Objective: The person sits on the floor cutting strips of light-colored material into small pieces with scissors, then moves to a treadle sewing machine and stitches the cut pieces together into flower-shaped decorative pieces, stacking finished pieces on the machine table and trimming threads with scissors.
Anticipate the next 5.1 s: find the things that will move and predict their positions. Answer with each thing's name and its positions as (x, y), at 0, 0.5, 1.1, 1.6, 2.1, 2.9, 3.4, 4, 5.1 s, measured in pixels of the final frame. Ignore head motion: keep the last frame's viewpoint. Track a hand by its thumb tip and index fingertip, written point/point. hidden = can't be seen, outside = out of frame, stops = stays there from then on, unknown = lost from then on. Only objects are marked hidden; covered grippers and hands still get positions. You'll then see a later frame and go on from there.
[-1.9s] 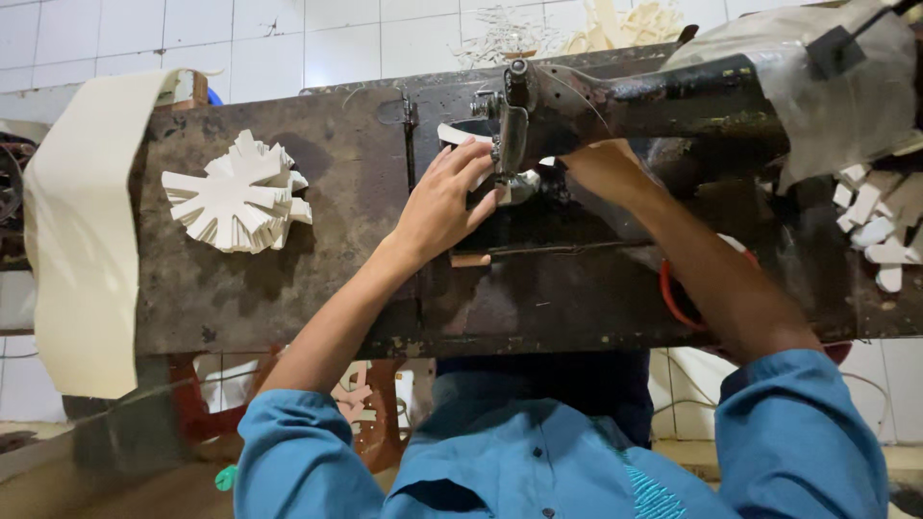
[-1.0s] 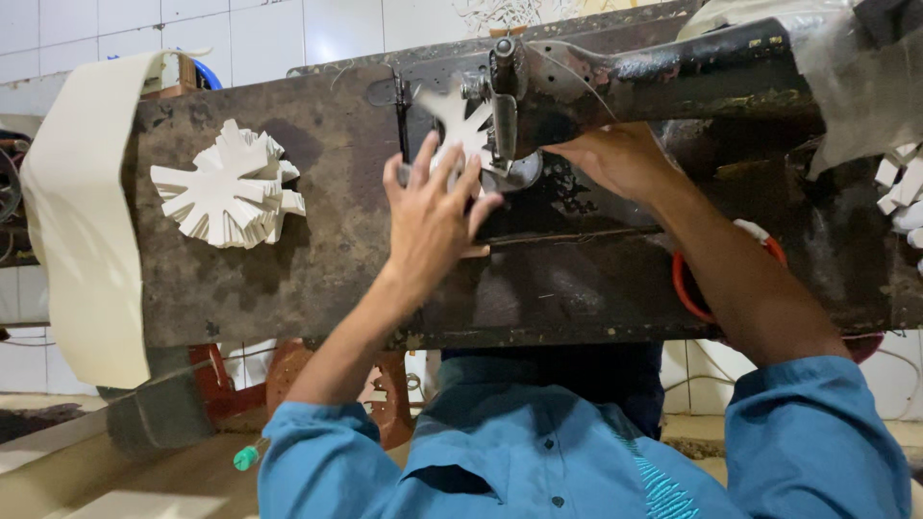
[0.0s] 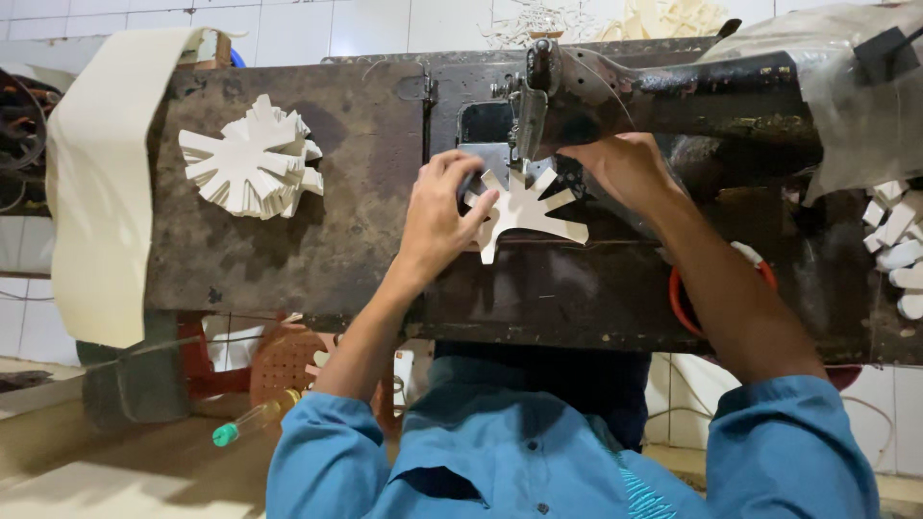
white flower-shaped cutout piece: (516, 209) (518, 210) (516, 213) (515, 210) (516, 213) (517, 211) (516, 208) (518, 203) (496, 176)
left hand: (488, 192)/(473, 165) (486, 217)/(471, 185) (476, 224)/(460, 179) (490, 238)/(462, 224) (550, 247)/(538, 207) (557, 258)/(551, 213) (558, 258)/(547, 213) (560, 257)/(548, 212) (548, 230)/(526, 204)
right hand: (587, 130)/(561, 136) (587, 134)/(572, 139) (567, 148)/(567, 154) (545, 176)/(553, 160) (565, 141)/(565, 137) (586, 137)/(572, 139) (582, 139)/(568, 139) (580, 140)/(566, 129) (573, 145)/(562, 124)

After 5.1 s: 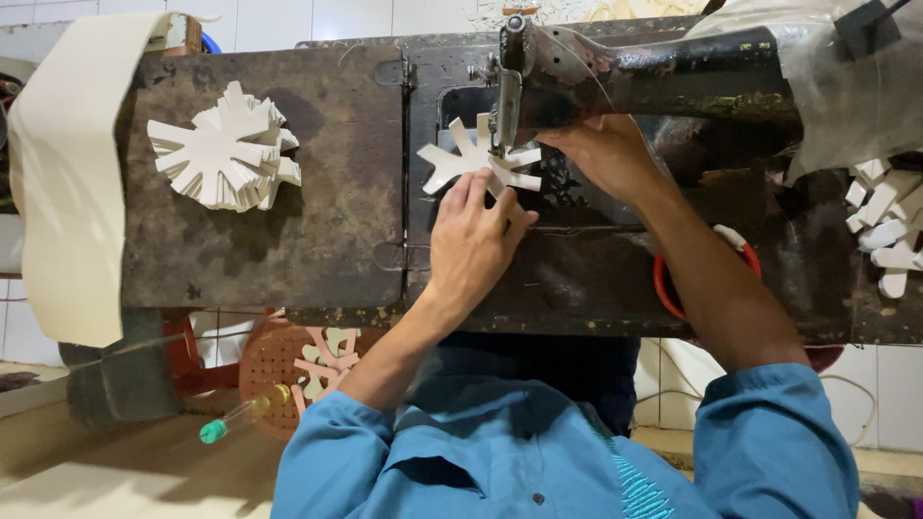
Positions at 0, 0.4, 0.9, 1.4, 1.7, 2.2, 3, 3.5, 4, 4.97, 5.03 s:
white flower-shaped cutout piece: (477, 163) (476, 146) (477, 137) (488, 133) (490, 132) (493, 135) (498, 148) (494, 151) (500, 143) stops
left hand: (532, 217)/(509, 191) (499, 209)/(490, 186) (488, 199)/(480, 178) (474, 180)/(481, 133) (499, 169)/(483, 134) (506, 173)/(492, 129) (495, 176)/(494, 123) (489, 171)/(486, 125) (521, 236)/(535, 221) (620, 313)/(630, 308) (628, 313)/(639, 307)
right hand: (556, 129)/(544, 108) (555, 131)/(545, 129) (555, 132)/(543, 118) (554, 128)/(536, 119) (551, 128)/(537, 102) (560, 125)/(545, 130) (561, 124)/(544, 124) (518, 154)/(520, 133) (494, 278)/(514, 236) (576, 333)/(591, 317) (591, 333)/(604, 318)

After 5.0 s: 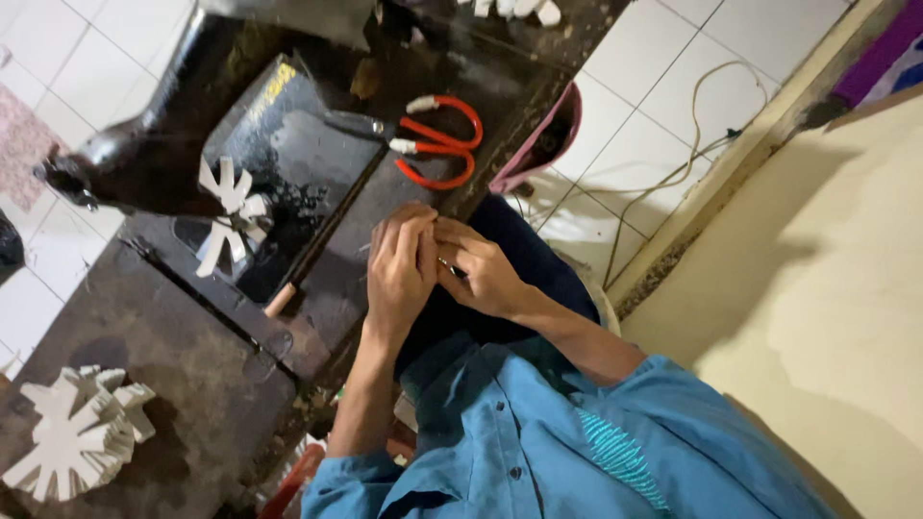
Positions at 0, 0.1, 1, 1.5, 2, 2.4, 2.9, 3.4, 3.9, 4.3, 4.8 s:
white flower-shaped cutout piece: (231, 218) (231, 218) (231, 218) (231, 218) (231, 218) (231, 218) (231, 218) (238, 223) (238, 221) (243, 222) (212, 271)
left hand: (427, 227)/(426, 217) (428, 222)/(427, 210) (359, 229)/(351, 220) (153, 230)/(150, 224) (166, 222)/(148, 209) (148, 208)/(142, 194) (190, 217)/(177, 205) (270, 236)/(230, 213) (269, 237)/(236, 213) (265, 236)/(239, 210) (306, 256)/(238, 252)
right hand: (432, 268)/(426, 249) (437, 257)/(431, 240) (384, 120)/(380, 86) (522, 357)/(441, 334) (550, 431)/(446, 401) (551, 408)/(441, 392) (297, 228)/(286, 209) (305, 151)/(300, 155) (283, 149)/(262, 152) (282, 151)/(263, 163) (281, 161)/(293, 172)

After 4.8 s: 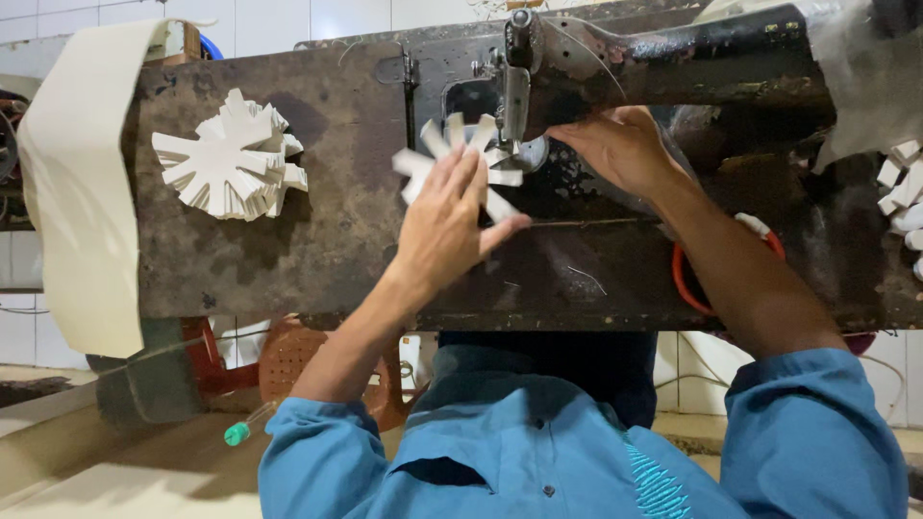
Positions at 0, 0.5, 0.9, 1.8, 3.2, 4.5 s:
white flower-shaped cutout piece: (459, 164) (511, 187) (511, 182) (500, 158) (496, 132) (513, 134)
left hand: (522, 220)/(477, 159) (563, 254)/(514, 192) (514, 226)/(513, 191) (488, 208)/(497, 172) (513, 171)/(501, 125) (510, 164)/(502, 121)
right hand: (580, 125)/(579, 143) (587, 117)/(567, 126) (580, 117)/(558, 120) (575, 118)/(563, 131) (570, 113)/(554, 126) (549, 158)/(551, 144)

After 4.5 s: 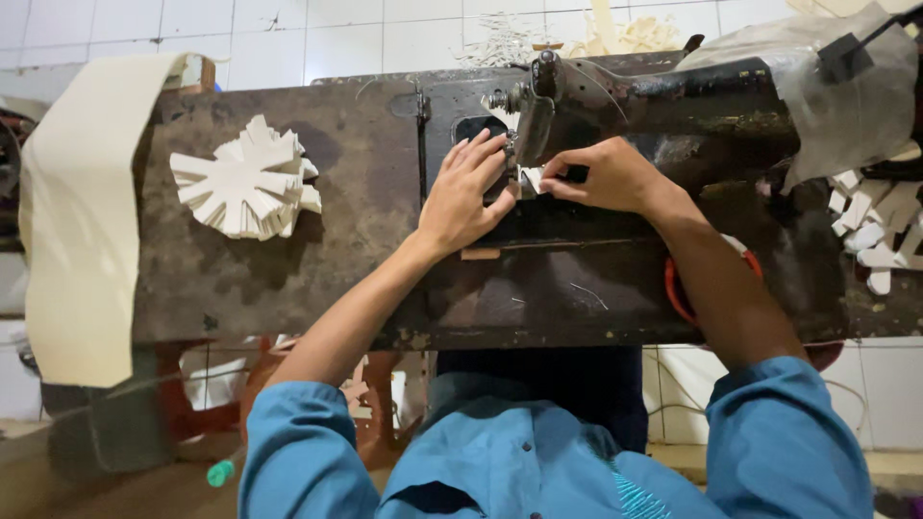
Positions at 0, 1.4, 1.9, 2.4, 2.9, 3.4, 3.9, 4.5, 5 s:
white flower-shaped cutout piece: (513, 166) (516, 160) (517, 162) (513, 163) (515, 166) (508, 176) (472, 192) (510, 209) (506, 200)
left hand: (512, 192)/(504, 154) (506, 108)/(510, 101) (506, 111)/(504, 98) (474, 87)/(484, 80) (510, 194)/(504, 159) (504, 191)/(504, 155) (527, 244)/(488, 187) (537, 243)/(516, 206) (525, 236)/(515, 205)
right hand: (547, 188)/(547, 175) (561, 142)/(568, 130) (555, 141)/(572, 140) (567, 137)/(574, 108) (559, 136)/(557, 104) (560, 162)/(547, 162) (569, 157)/(554, 157) (564, 152)/(546, 147) (563, 156)/(542, 149)

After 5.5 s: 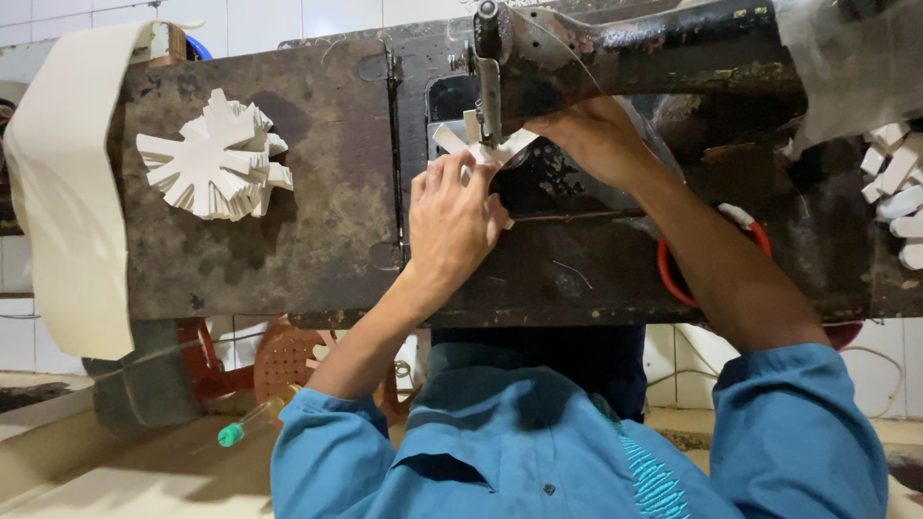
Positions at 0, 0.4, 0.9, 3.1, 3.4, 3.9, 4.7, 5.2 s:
white flower-shaped cutout piece: (480, 156) (474, 139) (471, 130) (457, 84) (447, 86) stops
left hand: (493, 203)/(488, 166) (461, 173)/(454, 144) (486, 153)/(469, 107) (420, 64)/(406, 56) (409, 96)/(408, 70) (408, 109)/(419, 77) (409, 97)/(407, 80) (411, 96)/(403, 75)
right hand: (540, 120)/(523, 109) (540, 119)/(525, 113) (544, 117)/(523, 102) outside (519, 229)/(518, 216) (474, 199)/(463, 165) (475, 189)/(464, 159) (472, 186)/(463, 156)

